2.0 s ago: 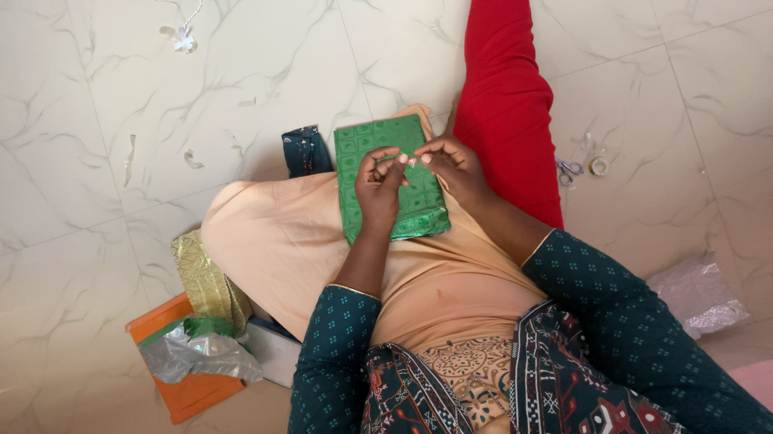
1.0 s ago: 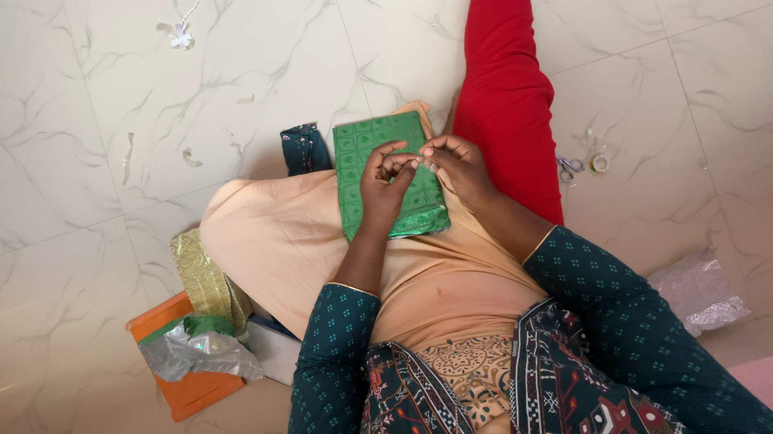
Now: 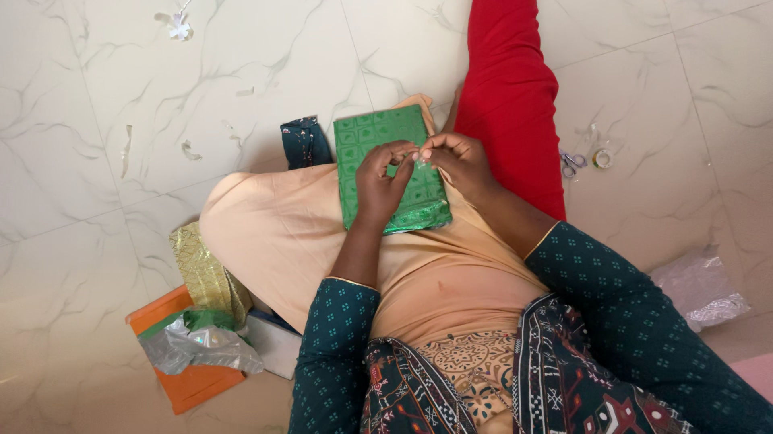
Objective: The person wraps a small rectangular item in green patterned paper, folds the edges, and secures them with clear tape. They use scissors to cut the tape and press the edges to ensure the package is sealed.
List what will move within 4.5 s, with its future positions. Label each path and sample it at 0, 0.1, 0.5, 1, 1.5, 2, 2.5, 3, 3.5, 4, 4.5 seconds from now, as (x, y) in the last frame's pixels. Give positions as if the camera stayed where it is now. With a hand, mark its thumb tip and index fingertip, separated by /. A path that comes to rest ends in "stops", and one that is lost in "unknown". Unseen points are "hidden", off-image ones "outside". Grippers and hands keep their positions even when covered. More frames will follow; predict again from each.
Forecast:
piece of clear tape: (420, 157) (422, 157) (423, 157) (423, 156) (391, 145) (392, 148) (389, 149) (367, 143) (362, 142) (353, 165) (399, 175)
left hand: (414, 157)/(410, 146) (414, 157)/(413, 149) (416, 160)/(418, 149) (416, 160)/(419, 151) (389, 147)/(384, 138) (391, 150)/(375, 129) (390, 154)/(380, 140) (366, 146)/(360, 137) (362, 143)/(362, 138) (354, 162)/(364, 153) (399, 173)/(400, 158)
right hand: (428, 152)/(424, 151) (430, 150)/(426, 149) (432, 147)/(427, 149) (432, 148)/(426, 150) (429, 148)/(425, 151) (430, 146)/(424, 147) (581, 77)/(587, 82) (630, 171)/(633, 171) (623, 165)/(645, 168) (654, 165)/(641, 171) (407, 187)/(411, 157)

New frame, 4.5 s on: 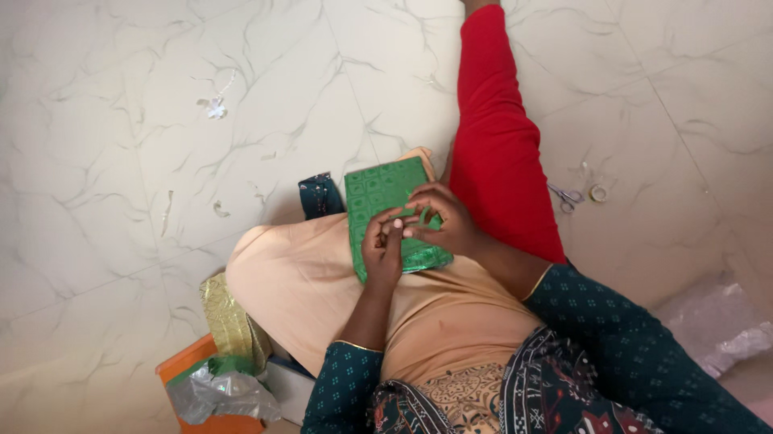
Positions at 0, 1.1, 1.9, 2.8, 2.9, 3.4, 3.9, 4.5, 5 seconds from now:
green paper-wrapped package: (396, 217) (396, 217) (396, 217) (396, 217) (396, 217) (397, 221) (397, 215) (394, 194) (394, 191)
piece of clear tape: (400, 222) (413, 215) (416, 210) (421, 208) (421, 208) (419, 185) (418, 180) (454, 142) (457, 139)
left hand: (399, 221)/(400, 207) (402, 218)/(401, 204) (406, 218)/(403, 204) (414, 223)/(408, 198) (414, 223)/(408, 198) (352, 251)/(365, 220) (360, 246)/(365, 221) (344, 218)/(329, 187) (343, 220)/(319, 185)
right hand: (407, 233)/(409, 206) (425, 217)/(425, 208) (425, 210)/(418, 198) (422, 210)/(423, 207) (422, 210)/(425, 206) (418, 215)/(419, 186) (413, 224)/(419, 180) (440, 191)/(456, 142) (451, 180)/(460, 139)

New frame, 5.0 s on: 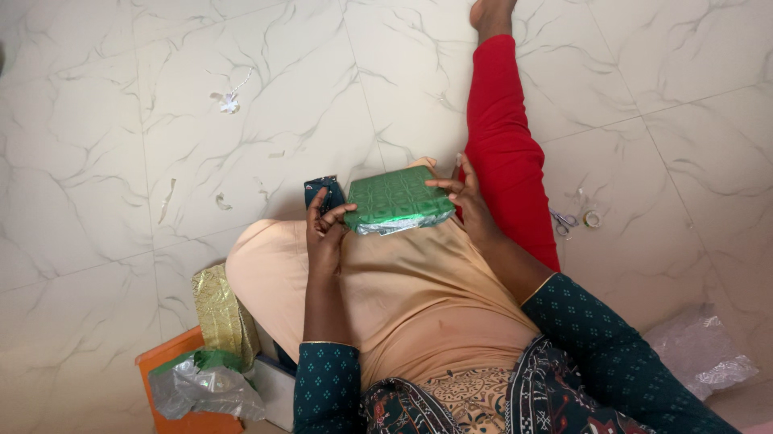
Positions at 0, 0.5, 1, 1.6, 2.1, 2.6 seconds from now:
green paper-wrapped package: (397, 200) (396, 198) (401, 200) (385, 192) (385, 189) (380, 185)
piece of clear tape: (460, 157) (467, 150) (469, 132) (459, 130) (460, 123) (465, 116)
left hand: (344, 225)/(323, 189) (342, 216)/(318, 188) (343, 218)/(327, 189) (367, 216)/(315, 177) (364, 208)/(322, 173) (355, 188)/(333, 173)
right hand: (452, 194)/(462, 157) (453, 194)/(469, 148) (459, 168)/(473, 127) (433, 181)/(464, 130) (425, 173)/(462, 122) (418, 166)/(471, 114)

